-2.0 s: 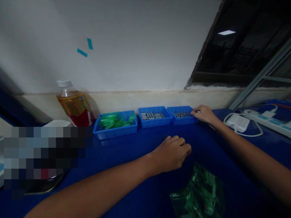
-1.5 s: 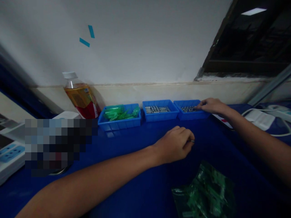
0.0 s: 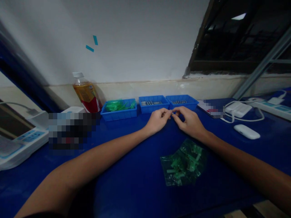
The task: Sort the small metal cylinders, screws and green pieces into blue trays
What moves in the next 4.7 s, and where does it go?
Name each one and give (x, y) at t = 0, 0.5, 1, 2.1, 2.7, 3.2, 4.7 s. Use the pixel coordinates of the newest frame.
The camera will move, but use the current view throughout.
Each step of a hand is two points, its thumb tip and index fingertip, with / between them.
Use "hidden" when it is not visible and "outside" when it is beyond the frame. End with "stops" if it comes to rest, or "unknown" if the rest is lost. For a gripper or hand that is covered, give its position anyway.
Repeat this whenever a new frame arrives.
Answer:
small metal piece: (173, 113) (188, 100) hidden hidden hidden hidden hidden
small green plastic bag of parts: hidden hidden (167, 141) (164, 121) (155, 117) (111, 90) hidden
small green plastic bag of parts: (195, 155) (195, 155) (195, 155) (195, 155) (195, 155) (195, 155) (180, 142)
left hand: (171, 110)/(171, 117) (192, 165)/(185, 137) (163, 132)/(161, 133) (163, 129)/(160, 130) (153, 116)/(152, 117) (107, 90)/(108, 88) (118, 100)/(115, 103)
right hand: (174, 116)/(172, 113) (189, 99)/(190, 102) (181, 101)/(183, 104) (167, 117)/(168, 112) (166, 125)/(159, 123) (164, 124)/(160, 122) (176, 135)/(180, 136)

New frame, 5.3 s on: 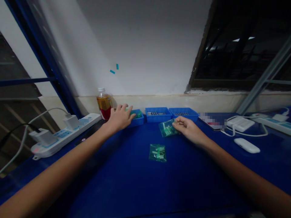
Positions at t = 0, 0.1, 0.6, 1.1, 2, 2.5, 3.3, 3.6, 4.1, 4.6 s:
small green plastic bag of parts: (168, 128) (166, 126) (160, 138) (157, 136) (159, 140) (159, 142) (123, 101) (124, 110) (124, 112) hidden
left hand: (137, 115)/(135, 110) (146, 118)/(146, 118) (154, 137)/(156, 143) (156, 139)/(155, 133) (162, 145)/(155, 143) (163, 146)/(154, 142) (119, 102)/(120, 99) (121, 108)/(122, 106) (120, 111)/(121, 109) (121, 114)/(121, 116)
right hand: (172, 124)/(176, 126) (171, 123)/(174, 125) (170, 138)/(166, 139) (167, 132)/(163, 130) (160, 143)/(160, 143) (160, 143)/(158, 145) (158, 146)/(154, 137) (158, 145)/(153, 138) (158, 147)/(152, 140) (156, 148)/(152, 144)

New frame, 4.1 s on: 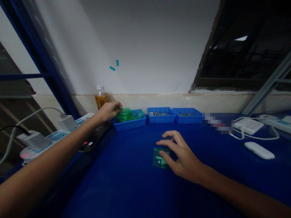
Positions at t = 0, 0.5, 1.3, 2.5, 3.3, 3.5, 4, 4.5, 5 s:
small green plastic bag of parts: (161, 158) (161, 158) (169, 143) (154, 138) (125, 112) (124, 111) hidden hidden hidden
left hand: (120, 111)/(122, 109) (122, 114)/(121, 116) (157, 139)/(160, 141) (155, 137)/(156, 142) (120, 113)/(121, 110) (118, 112)/(118, 110) (123, 118)/(122, 117) (128, 117)/(121, 121) (137, 125)/(136, 107)
right hand: (163, 152)/(157, 144) (161, 154)/(156, 149) (171, 145)/(165, 142) (167, 146)/(153, 138) (162, 153)/(153, 143) (162, 151)/(153, 142) (160, 151)/(153, 144) (159, 151)/(154, 147) (159, 153)/(153, 150)

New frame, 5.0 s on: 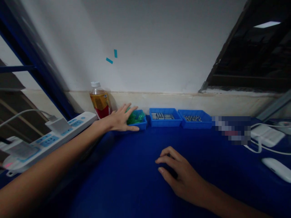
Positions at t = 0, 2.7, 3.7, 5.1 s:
bunch of green plastic bags: hidden hidden (173, 170) (176, 217)
right hand: (162, 170)/(154, 165) (162, 153)/(157, 151) (170, 142)/(168, 142) (165, 149)/(162, 148)

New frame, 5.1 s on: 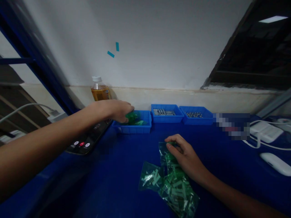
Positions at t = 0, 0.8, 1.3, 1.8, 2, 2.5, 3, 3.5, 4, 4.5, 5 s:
bunch of green plastic bags: (131, 116) (135, 112) (167, 161) (165, 163) stops
few green plastic bags: hidden (135, 123) (135, 123) (138, 121) (138, 122) (138, 123) (138, 124) (138, 124) (143, 111) (124, 175) (124, 175)
blue tray for green pieces: (133, 122) (133, 122) (133, 122) (133, 122) (133, 122) (132, 124) (133, 126) (133, 126) (129, 128) stops
left hand: (127, 120)/(133, 114) (131, 108)/(132, 108) (163, 149)/(160, 150) (146, 122)/(135, 120) (142, 131)/(135, 128) (136, 132)/(133, 129) (140, 131)/(134, 124) (140, 130)/(134, 125) (148, 121)/(142, 119) (154, 152)/(153, 143) (139, 116)/(138, 116)
right hand: (168, 143)/(165, 142) (168, 144)/(165, 144) (183, 131)/(177, 131) (162, 169)/(154, 153) (162, 169)/(154, 154) (162, 170)/(155, 153) (161, 168)/(154, 153) (161, 168)/(154, 153) (162, 169)/(154, 153) (174, 160)/(163, 149) (178, 139)/(174, 135)

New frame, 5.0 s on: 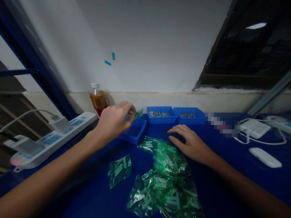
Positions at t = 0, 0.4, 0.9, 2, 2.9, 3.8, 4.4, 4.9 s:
bunch of green plastic bags: (164, 196) (164, 196) (164, 196) (164, 196) (164, 196) (174, 191) (179, 193) (180, 197)
blue tray of metal cylinders: (162, 115) (162, 115) (161, 114) (163, 116) (169, 121) (192, 129) (194, 130) (190, 134)
left hand: (134, 118)/(134, 118) (168, 151)/(162, 151) (167, 114)/(162, 114) (168, 123)/(167, 121) (153, 110)/(155, 107) (165, 189)/(159, 163) (178, 180)/(166, 155) (176, 171)/(169, 152)
right hand: (171, 137)/(167, 134) (172, 120)/(171, 112) (167, 122)/(166, 118) (167, 128)/(165, 126) (180, 120)/(185, 112) (209, 125)/(206, 129) (212, 126)/(207, 127) unknown

